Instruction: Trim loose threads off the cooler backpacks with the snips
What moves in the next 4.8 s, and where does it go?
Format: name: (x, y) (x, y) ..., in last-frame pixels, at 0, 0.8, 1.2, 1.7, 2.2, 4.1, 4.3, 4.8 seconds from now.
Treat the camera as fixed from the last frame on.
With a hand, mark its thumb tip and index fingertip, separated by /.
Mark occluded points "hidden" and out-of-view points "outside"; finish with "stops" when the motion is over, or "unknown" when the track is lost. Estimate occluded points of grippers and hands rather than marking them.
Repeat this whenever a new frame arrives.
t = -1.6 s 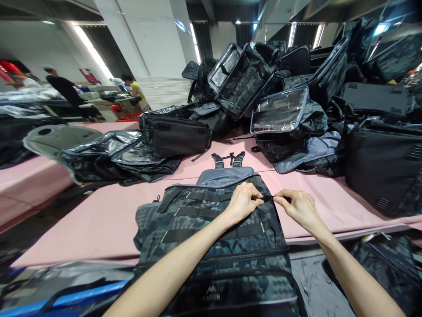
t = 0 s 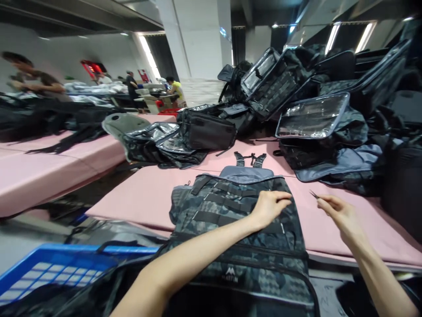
camouflage cooler backpack: (237, 245) (237, 240) (237, 238) (237, 240) (236, 240) (234, 243) (233, 241) (223, 231)
small black thread snips: (319, 198) (300, 199) (300, 197) (293, 203) (292, 202) (299, 188) (232, 190) (199, 184)
left hand: (289, 204)/(294, 200) (281, 196)/(283, 189) (287, 209)/(284, 207) (286, 209)/(285, 208) (286, 210)/(284, 207) (188, 201)/(188, 203) (192, 197)/(197, 188) (188, 195)/(193, 190)
right hand: (317, 201)/(318, 200) (291, 202)/(289, 202) (296, 202)/(294, 197) (295, 203)/(294, 202) (293, 202)/(294, 202) (285, 194)/(286, 190) (226, 195)/(229, 188) (200, 186)/(201, 185)

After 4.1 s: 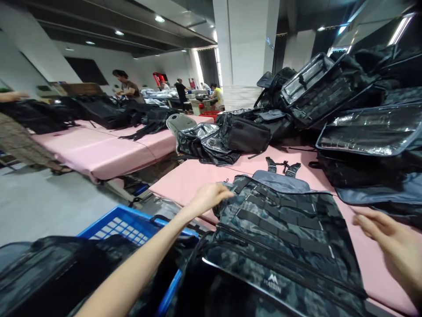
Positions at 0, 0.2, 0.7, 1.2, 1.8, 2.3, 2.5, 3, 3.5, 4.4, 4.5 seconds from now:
camouflage cooler backpack: (277, 251) (271, 248) (262, 235) (261, 234) (261, 233) (260, 233) (260, 233) (261, 235) (259, 235) (257, 229) (259, 228)
small black thread snips: (359, 212) (276, 197) (241, 184) (240, 188) (240, 187) (254, 180) (250, 186) (240, 188) (241, 189) (260, 170) (261, 169)
left hand: (235, 198)/(233, 200) (234, 195)/(237, 187) (232, 192)/(234, 189) (232, 193)/(235, 189) (232, 193)/(235, 189) (231, 192)/(234, 187) (233, 191)/(236, 186) (232, 184)/(234, 188) (219, 178)/(217, 184) (236, 180)/(239, 174) (246, 178)/(249, 174)
right hand: (340, 215)/(338, 210) (271, 200)/(271, 194) (242, 186)/(242, 185) (240, 189)/(241, 188) (240, 189)/(241, 187) (252, 181)/(252, 177) (251, 187)/(250, 184) (243, 189)/(241, 188) (244, 189)/(243, 189) (248, 173)/(253, 178) (249, 173)/(253, 176)

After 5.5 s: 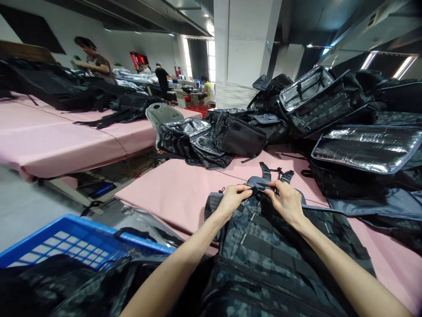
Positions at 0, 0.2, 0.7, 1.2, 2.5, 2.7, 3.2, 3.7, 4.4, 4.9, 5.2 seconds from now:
small black thread snips: (265, 188) (265, 187) (284, 178) (265, 188) (263, 187) (263, 188) (260, 188) (265, 186) (251, 198) (265, 194) (250, 203)
left hand: (254, 193)/(255, 192) (254, 193)/(255, 191) (254, 192)/(254, 192) (255, 191)/(255, 191) (252, 189)/(249, 195) (253, 191)/(252, 194) (253, 193)/(255, 190) (242, 209)/(246, 200) (240, 217)/(242, 208) (240, 213)/(239, 207) (239, 213)/(239, 207)
right hand: (267, 189)/(269, 186) (267, 189)/(268, 186) (276, 180)/(274, 182) (266, 190)/(267, 187) (266, 190)/(264, 187) (266, 189)/(263, 189) (265, 188)/(264, 188) (250, 193)/(258, 200) (246, 198)/(242, 199) (258, 194)/(257, 197) (249, 200)/(245, 203)

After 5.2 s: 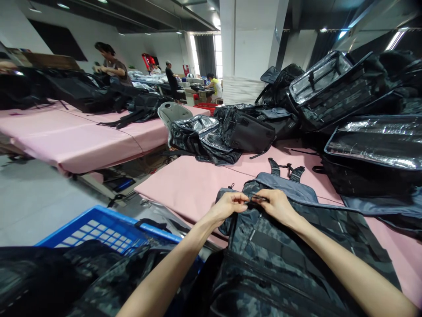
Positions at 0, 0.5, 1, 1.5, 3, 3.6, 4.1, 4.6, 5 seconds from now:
left hand: (249, 209)/(248, 203) (250, 207)/(251, 203) (250, 208)/(250, 205) (254, 208)/(255, 205) (253, 195)/(255, 198) stops
right hand: (259, 196)/(254, 199) (262, 197)/(261, 195) (260, 198)/(260, 196) (262, 200)/(264, 203) (269, 202)/(267, 200) (267, 202)/(265, 201) stops

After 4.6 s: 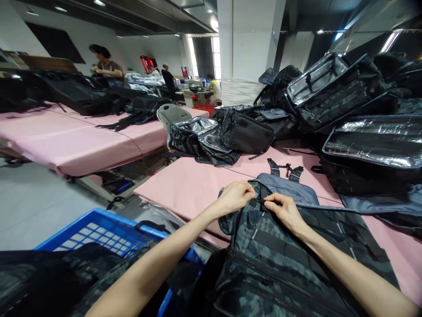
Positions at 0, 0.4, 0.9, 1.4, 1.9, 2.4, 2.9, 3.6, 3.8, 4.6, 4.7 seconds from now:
camouflage cooler backpack: (289, 260) (289, 259) (289, 260) (290, 260) (290, 260) (288, 261) (286, 264) (288, 269) (302, 271) (383, 307) (373, 304)
small black thread snips: (263, 202) (262, 202) (263, 202) (267, 197) (268, 199) (269, 192) (263, 194) (272, 163) outside outside outside
left hand: (251, 194)/(254, 198) (252, 194)/(255, 198) (251, 194)/(253, 199) (251, 194)/(253, 199) (248, 191)/(250, 196) (246, 207)/(249, 199) (247, 205)/(248, 199) (207, 291)/(213, 264) (207, 248)/(209, 218) outside outside
right hand: (265, 203)/(263, 203) (265, 203)/(263, 202) (266, 202)/(263, 201) (266, 200)/(264, 201) (263, 198)/(266, 205) (258, 202)/(266, 205) (253, 197)/(261, 202) (262, 165)/(270, 172) (402, 87)/(380, 118) outside outside

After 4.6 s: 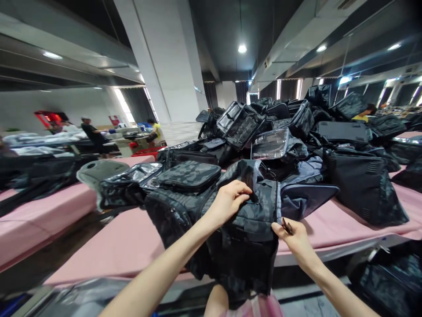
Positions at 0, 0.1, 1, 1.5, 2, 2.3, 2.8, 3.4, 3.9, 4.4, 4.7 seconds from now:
camouflage cooler backpack: (221, 216) (220, 217) (211, 215) (211, 213) (212, 214) (213, 214) (214, 216) (210, 215) (211, 213) (217, 218) (212, 220)
small black thread snips: (288, 227) (287, 228) (271, 211) (266, 207) (266, 207) (266, 209) (268, 207) (279, 206) (277, 211) (282, 238) (290, 224)
left hand: (248, 196)/(253, 197) (253, 202)/(254, 201) (254, 202)/(253, 210) (250, 200)/(254, 207) (256, 204)/(255, 207) (255, 205)/(255, 209) (255, 206)/(255, 210) (243, 206)/(242, 214) (266, 198)/(271, 194) (246, 173)/(247, 172) (243, 174)/(245, 174)
right hand: (273, 223)/(289, 234) (273, 224)/(288, 234) (279, 213)/(276, 209) (270, 208)/(269, 207) (269, 209)/(268, 207) (273, 209)/(271, 210) (278, 209)/(275, 208) (267, 204)/(272, 207) (268, 212)/(274, 215) (270, 236)/(278, 242) (278, 220)/(281, 221)

